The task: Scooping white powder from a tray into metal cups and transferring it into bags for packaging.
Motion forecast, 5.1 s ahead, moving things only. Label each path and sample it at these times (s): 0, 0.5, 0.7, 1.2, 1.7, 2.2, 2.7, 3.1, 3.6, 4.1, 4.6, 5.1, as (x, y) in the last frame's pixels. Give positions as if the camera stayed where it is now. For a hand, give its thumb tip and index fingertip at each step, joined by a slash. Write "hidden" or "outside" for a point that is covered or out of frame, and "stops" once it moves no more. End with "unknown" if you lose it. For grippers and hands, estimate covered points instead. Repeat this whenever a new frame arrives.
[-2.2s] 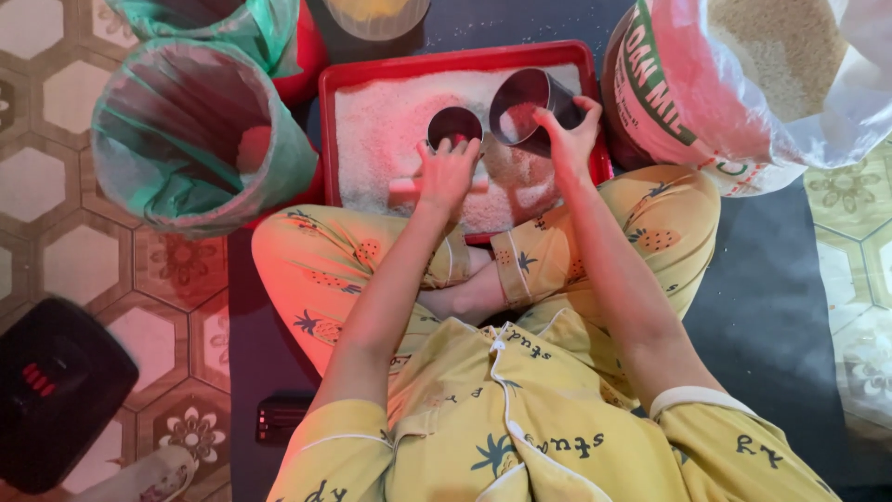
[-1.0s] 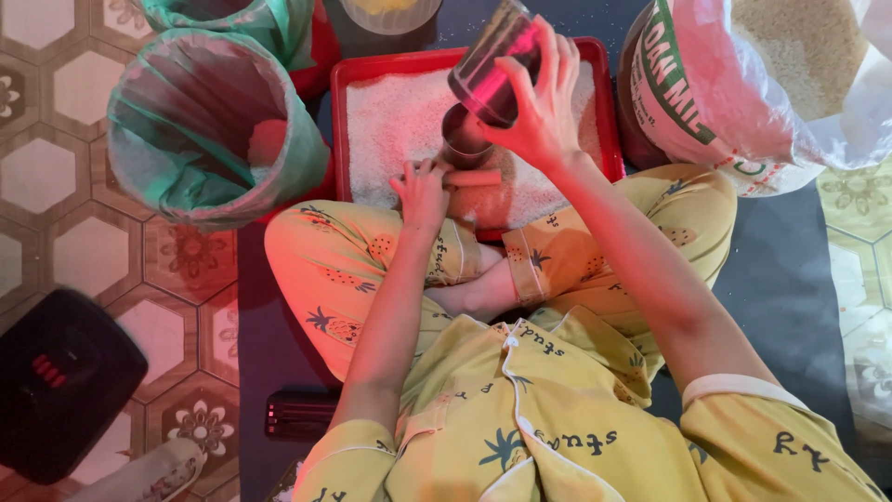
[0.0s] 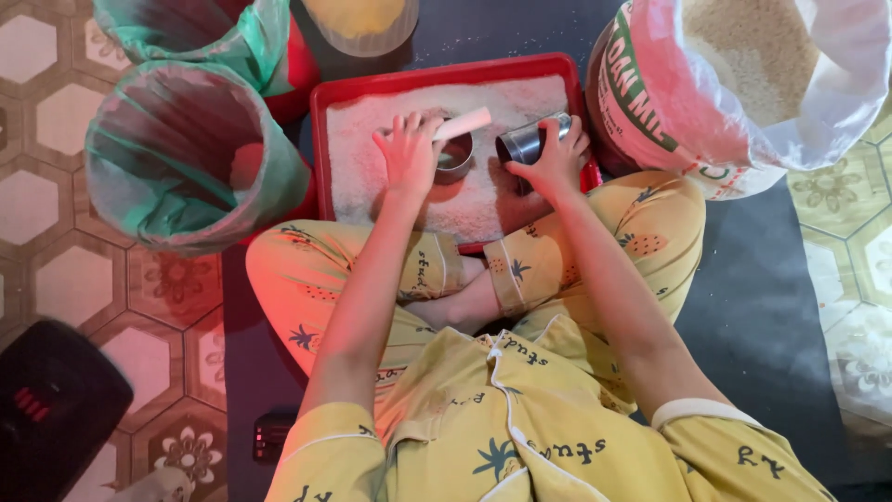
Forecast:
smaller metal cup: (450, 153) (448, 148) (447, 141) (243, 204) (140, 200) (149, 264) (161, 233) (162, 176) (82, 198) (205, 136) (430, 144) (422, 140)
white leveling stick: (449, 128) (448, 194) stops
left hand: (444, 143)/(442, 126) (474, 177)/(427, 115) (474, 163)/(427, 111) (265, 211)/(156, 192) (180, 197)/(65, 184) (185, 244)/(91, 197) (201, 231)/(126, 171) (207, 189)/(145, 116) (177, 201)/(116, 136) (235, 153)/(181, 57) (455, 173)/(425, 110) (445, 155)/(438, 149)

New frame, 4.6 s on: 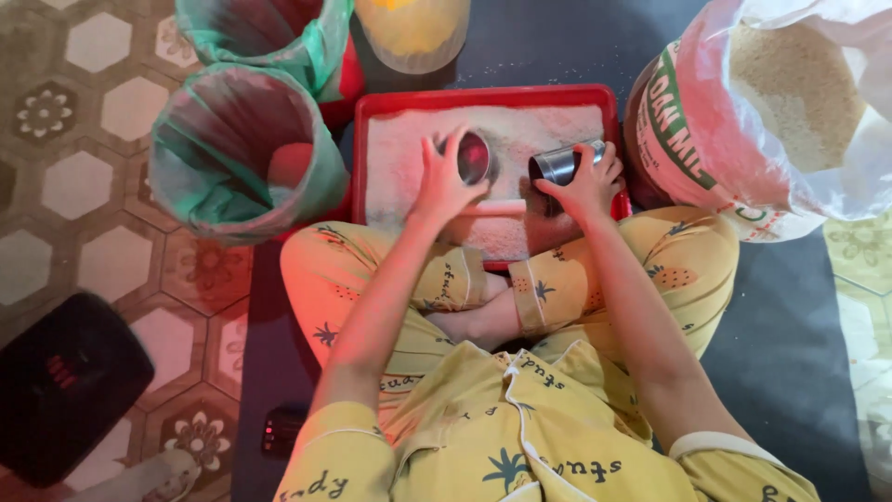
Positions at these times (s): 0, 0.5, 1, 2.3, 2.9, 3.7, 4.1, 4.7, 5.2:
smaller metal cup: (468, 158) (460, 154) (466, 169) (488, 164) (488, 164) (488, 164) (491, 166) (309, 137) (234, 169)
larger metal cup: (566, 165) (566, 154) (543, 149) (524, 97) (564, 148) (558, 183) (558, 185) (551, 182) (573, 168)
white leveling stick: (481, 208) (481, 208) (481, 208) (469, 219) (468, 215) (506, 193) (491, 186) stops
left hand: (488, 187)/(466, 124) (479, 170)/(472, 164) (488, 180)/(476, 178) (468, 217)/(458, 201) (460, 227)/(452, 214) (491, 198)/(492, 184) (507, 198)/(470, 137) (305, 170)/(232, 140) (268, 180)/(202, 106)
right hand: (535, 184)/(576, 149) (532, 182)/(577, 137) (516, 181)/(551, 132) (505, 147)/(529, 89) (534, 176)/(583, 129) (586, 178)/(595, 187) (577, 174)/(597, 183) (561, 180)/(590, 182) (592, 166)/(628, 160)

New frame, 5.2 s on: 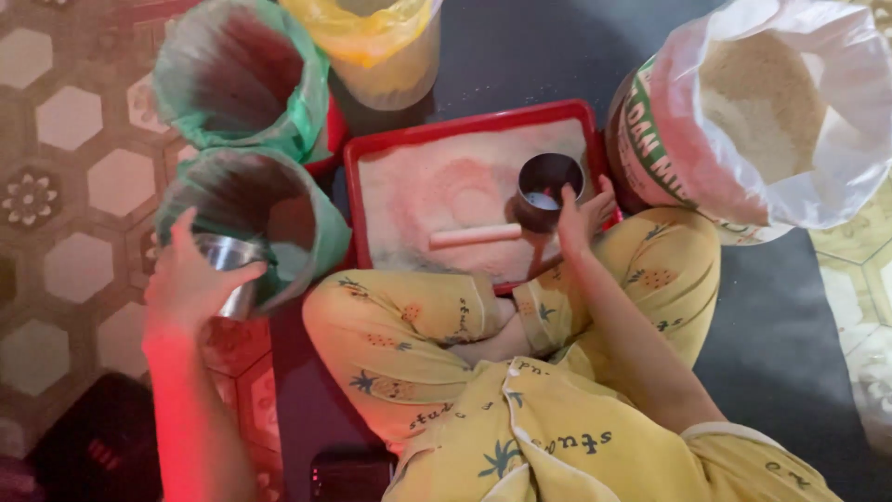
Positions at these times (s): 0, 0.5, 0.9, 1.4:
smaller metal cup: (226, 275) (167, 263) (390, 171) (447, 187)
larger metal cup: (549, 191) (542, 194) (519, 206) (516, 186)
left hand: (259, 271)/(183, 211) (233, 270)/(200, 197) (414, 205)/(371, 130) (463, 197)/(454, 199)
right hand: (567, 188)/(600, 177) (553, 191)/(590, 174) (530, 195)/(551, 183) (516, 176)/(538, 163)

